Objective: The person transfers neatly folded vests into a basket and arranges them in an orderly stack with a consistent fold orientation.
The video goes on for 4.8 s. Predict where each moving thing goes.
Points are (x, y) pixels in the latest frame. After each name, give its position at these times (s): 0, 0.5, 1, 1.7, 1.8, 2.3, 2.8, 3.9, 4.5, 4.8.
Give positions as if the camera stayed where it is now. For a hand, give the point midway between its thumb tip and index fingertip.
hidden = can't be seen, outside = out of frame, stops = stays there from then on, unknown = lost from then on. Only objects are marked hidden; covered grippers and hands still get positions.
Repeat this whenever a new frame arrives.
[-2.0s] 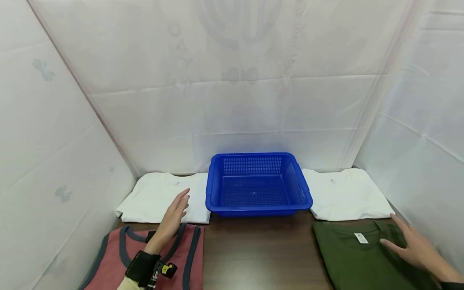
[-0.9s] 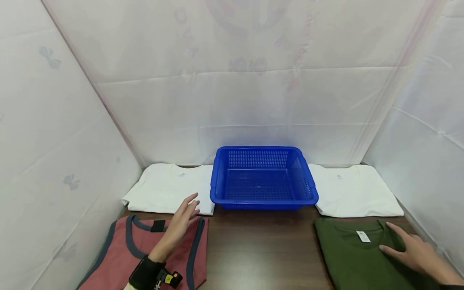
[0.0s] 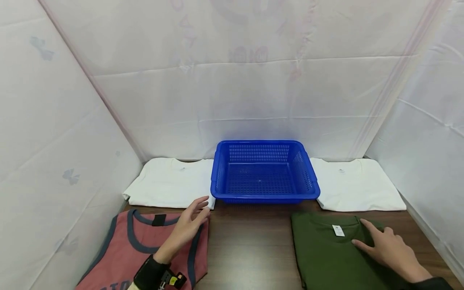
folded dark green shirt: (345, 253) (320, 252) (296, 249) (283, 250) (281, 249) (277, 249) (276, 249) (275, 245) (273, 239) (272, 229)
left hand: (203, 202) (210, 208) (222, 213) (231, 216) (232, 216) (233, 218) (239, 227) (234, 231) (230, 225) (228, 216)
right hand: (354, 233) (329, 228) (305, 223) (294, 223) (293, 223) (298, 219) (293, 220) (301, 228) (306, 226) (305, 222)

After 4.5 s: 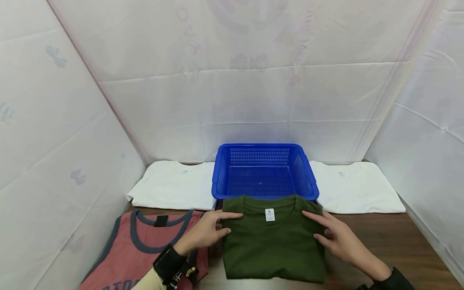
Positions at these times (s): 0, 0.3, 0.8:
folded dark green shirt: (273, 238) (271, 229) (270, 216)
left hand: (231, 225) (228, 216) (225, 204)
right hand: (305, 226) (304, 222) (305, 214)

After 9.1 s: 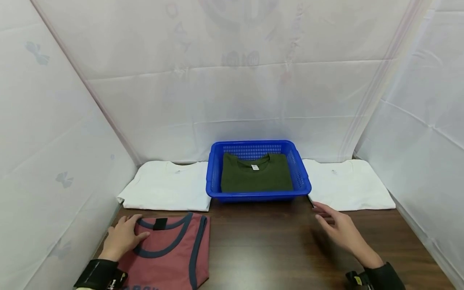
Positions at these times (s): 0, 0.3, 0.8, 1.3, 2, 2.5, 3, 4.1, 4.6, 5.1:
red vest with navy trim: (157, 255) (164, 256) (175, 256) (173, 255) (188, 255) (208, 253) (221, 252) (261, 253) stops
left hand: (137, 226) (146, 226) (156, 225) (134, 229) (148, 231) (167, 225) (184, 223) (224, 221) (223, 220) (215, 215)
right hand: (309, 210) (308, 211) (307, 213) (306, 214) (306, 217) (305, 219) (300, 222) (296, 222) (293, 218) (291, 219)

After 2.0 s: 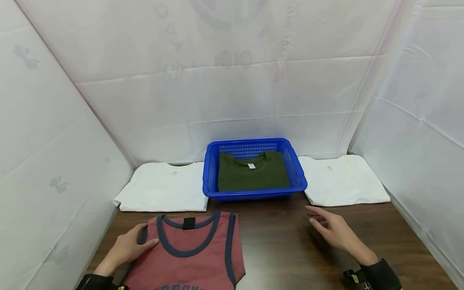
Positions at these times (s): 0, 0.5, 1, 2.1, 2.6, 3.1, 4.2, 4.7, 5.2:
red vest with navy trim: (186, 255) (207, 252) (220, 251) (259, 251) (261, 250) (259, 249) (258, 249) (258, 246) (257, 243)
left hand: (145, 233) (165, 226) (181, 224) (221, 220) (221, 219) (212, 215) (222, 228) (216, 230) (212, 229)
right hand: (302, 214) (302, 216) (297, 218) (293, 219) (290, 216) (288, 216) (282, 224) (286, 223) (291, 221)

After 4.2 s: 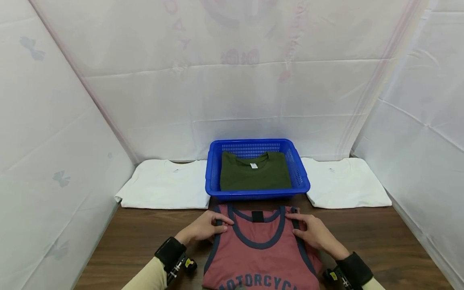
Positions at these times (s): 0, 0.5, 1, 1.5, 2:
red vest with navy trim: (260, 249) (260, 246) (259, 243) (258, 237) (259, 224)
left hand: (224, 227) (218, 229) (215, 228) (212, 223) (209, 215)
right hand: (284, 224) (288, 223) (293, 222) (295, 216) (297, 209)

